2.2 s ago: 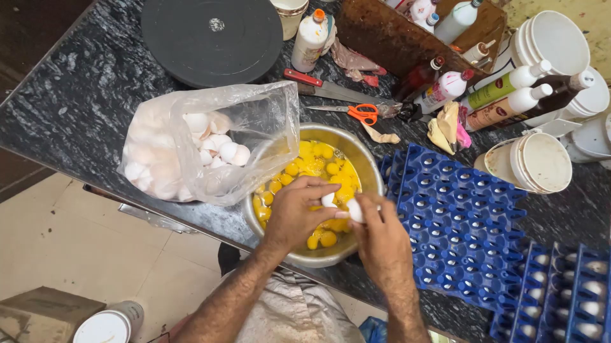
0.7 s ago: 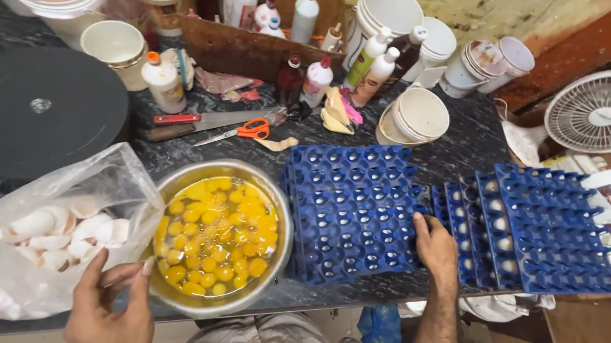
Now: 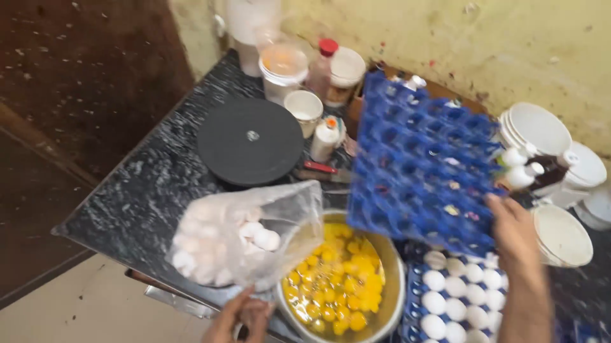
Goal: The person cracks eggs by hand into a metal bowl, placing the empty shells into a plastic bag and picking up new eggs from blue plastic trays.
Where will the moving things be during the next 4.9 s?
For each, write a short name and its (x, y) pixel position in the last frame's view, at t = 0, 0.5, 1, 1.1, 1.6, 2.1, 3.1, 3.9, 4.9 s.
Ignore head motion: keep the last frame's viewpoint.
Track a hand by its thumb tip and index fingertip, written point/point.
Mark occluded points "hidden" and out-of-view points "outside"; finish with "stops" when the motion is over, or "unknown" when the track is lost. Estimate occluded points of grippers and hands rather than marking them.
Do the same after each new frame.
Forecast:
blue plastic egg tray: (425, 162) (241, 120) (247, 145) stops
white egg: hidden hidden outside outside outside (374, 306) (366, 286) hidden hidden
white egg: hidden hidden hidden outside outside outside outside outside (362, 279)
right hand: (492, 201)/(487, 204) (297, 132)/(306, 136) (459, 277)/(471, 272) (515, 334)/(542, 337) outside (369, 316)/(376, 292) (374, 292)/(378, 282) outside/(463, 335) (461, 332)/(488, 312)

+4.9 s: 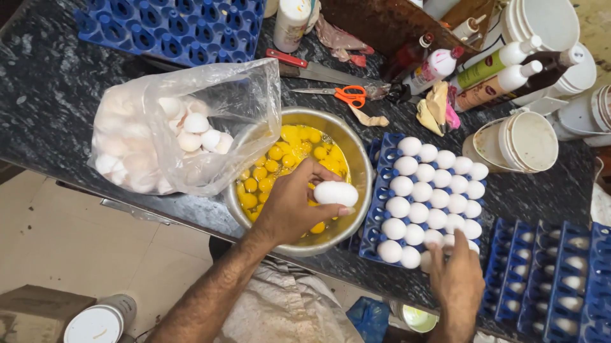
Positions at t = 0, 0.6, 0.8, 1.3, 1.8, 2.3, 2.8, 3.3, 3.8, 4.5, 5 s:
white egg: (335, 193) (325, 194) (307, 209) (314, 211) (311, 208) (298, 199) (302, 196) (305, 211) (220, 153) hidden hidden
white egg: (430, 261) (372, 244) (341, 221) (339, 206) (335, 202) (327, 196) (319, 188) (323, 202) (244, 138) hidden hidden
white egg: (410, 257) (410, 257) (410, 257) (410, 257) (410, 257) (410, 257) (410, 257) (410, 257) (410, 257) (421, 254) (348, 214)
left hand: (346, 208)/(330, 180) (327, 197)/(322, 180) (326, 200)/(325, 202) (335, 208)/(344, 194) (329, 204)/(336, 186) (330, 209)/(327, 181) (320, 202)/(323, 180) (323, 206)/(322, 185) (246, 150)/(214, 118) (343, 209)/(344, 195) (343, 218)/(350, 203)
right hand: (424, 242)/(454, 225) (361, 249)/(376, 229) (337, 228)/(349, 208) (336, 218)/(343, 190) (330, 215)/(340, 184) (347, 209)/(355, 181) (337, 213)/(342, 199) (337, 213)/(342, 199) (305, 206)/(319, 163) (406, 259)/(421, 241) (344, 224)/(355, 199)

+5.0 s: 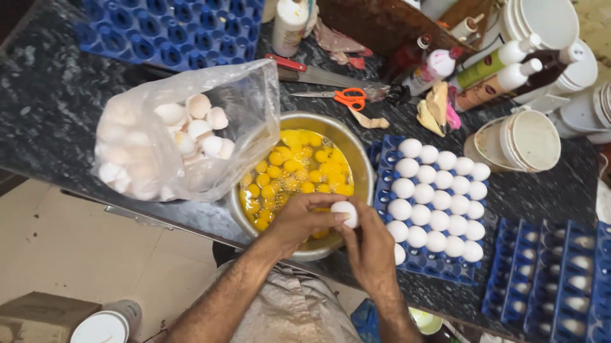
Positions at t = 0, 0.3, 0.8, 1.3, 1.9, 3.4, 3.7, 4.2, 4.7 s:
white egg: (344, 214) (338, 203) (338, 202) (267, 158) hidden hidden hidden hidden hidden
white egg: (398, 254) (398, 254) (398, 254) (398, 254) (389, 250) (296, 179) hidden hidden hidden
white egg: (472, 252) (472, 252) (472, 252) (472, 252) (472, 252) (472, 252) (439, 247) (401, 243) (340, 212)
left hand: (340, 219)/(347, 203) (334, 210)/(339, 190) (321, 206)/(322, 183) (227, 174)/(200, 131) (331, 211)/(333, 202) (249, 170)/(244, 142) (242, 171)/(227, 144) (338, 212)/(338, 205) (337, 215)/(345, 196)
right hand: (341, 225)/(352, 200) (338, 215)/(348, 188) (346, 211)/(361, 192) (344, 221)/(347, 196) (378, 257)/(390, 237) (331, 208)/(336, 182) (474, 223)/(494, 214) (396, 248)/(413, 228) (339, 222)/(348, 194)

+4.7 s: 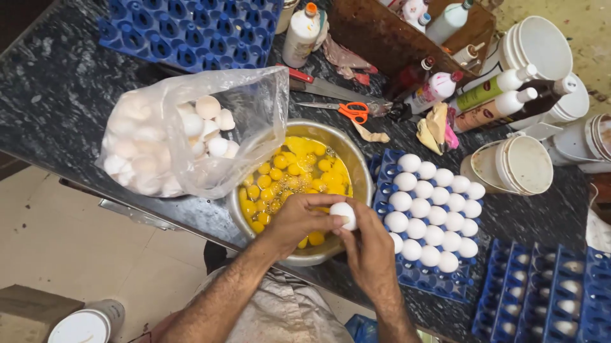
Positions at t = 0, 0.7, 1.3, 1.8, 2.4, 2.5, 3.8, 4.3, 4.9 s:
white egg: (448, 262) (448, 262) (448, 262) (448, 262) (448, 266) (381, 253) (352, 202) hidden hidden
white egg: (430, 255) (430, 255) (430, 255) (430, 255) (430, 255) (430, 255) (430, 255) (428, 248) (346, 225)
left hand: (339, 220)/(346, 202) (331, 209)/(337, 191) (325, 210)/(325, 187) (234, 175)/(212, 141) (340, 221)/(339, 209) (342, 218)/(343, 216) (310, 191)/(298, 162) (309, 188)/(308, 165) (343, 223)/(348, 213)
right hand: (341, 226)/(351, 199) (337, 218)/(347, 191) (362, 207)/(364, 203) (384, 228)/(387, 207) (435, 267)/(453, 255) (372, 258)/(388, 238) (358, 204)/(361, 204) (423, 241)/(444, 227) (339, 236)/(352, 213)

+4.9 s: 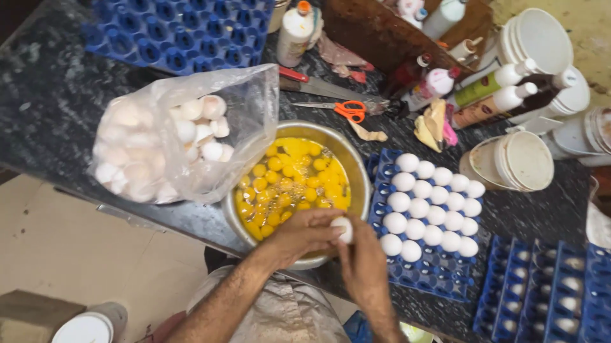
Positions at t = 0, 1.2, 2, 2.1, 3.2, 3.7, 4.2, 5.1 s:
white egg: (341, 230) (330, 211) hidden hidden hidden hidden hidden hidden
white egg: (411, 251) (411, 251) (416, 255) (418, 251) (352, 211) (330, 191) hidden hidden
white egg: (390, 245) (390, 245) (390, 245) (390, 245) (390, 245) (390, 245) (393, 248) (334, 222)
left hand: (338, 228)/(344, 217) (324, 218)/(321, 190) (333, 222)/(330, 203) (337, 225)/(334, 209) (329, 219)/(328, 195) (287, 189)/(272, 154) (325, 218)/(319, 194) (330, 228)/(336, 206)
right hand: (335, 241)/(347, 217) (346, 219)/(361, 214) (413, 257)/(428, 237) (412, 259)/(417, 239) (347, 220)/(357, 198) (346, 216)/(350, 197) (383, 246)/(405, 228) (334, 234)/(340, 207)

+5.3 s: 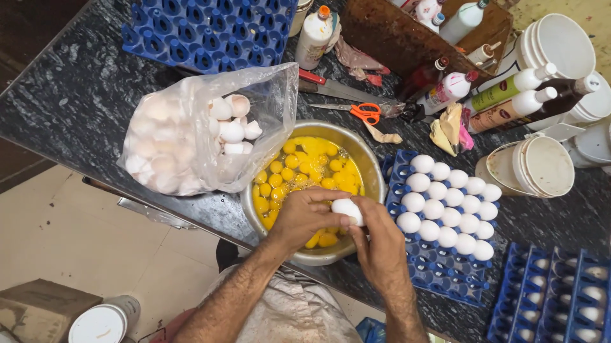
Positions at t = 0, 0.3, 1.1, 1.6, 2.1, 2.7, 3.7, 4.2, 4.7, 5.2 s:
white egg: (483, 251) (483, 251) (483, 251) (477, 248) (357, 224) (346, 199) hidden hidden hidden hidden
white egg: (465, 244) (465, 244) (465, 244) (465, 244) (465, 244) (465, 244) (471, 249) (352, 236) (360, 213) (370, 214)
left hand: (346, 220)/(348, 196) (344, 216)/(346, 190) (237, 158)/(211, 117) (356, 223)/(352, 204) (353, 224)/(361, 209) (347, 214)/(345, 186) (350, 217)/(346, 193) (354, 220)/(362, 222) (352, 218)/(355, 195) (359, 232)/(357, 206)
right hand: (349, 225)/(356, 197) (362, 221)/(373, 194) (431, 198)/(440, 173) (461, 248)/(476, 235) (354, 232)/(364, 207) (367, 222)/(374, 200) (468, 246)/(490, 237) (354, 242)/(366, 222) (360, 226)/(369, 200) (372, 216)/(378, 205)

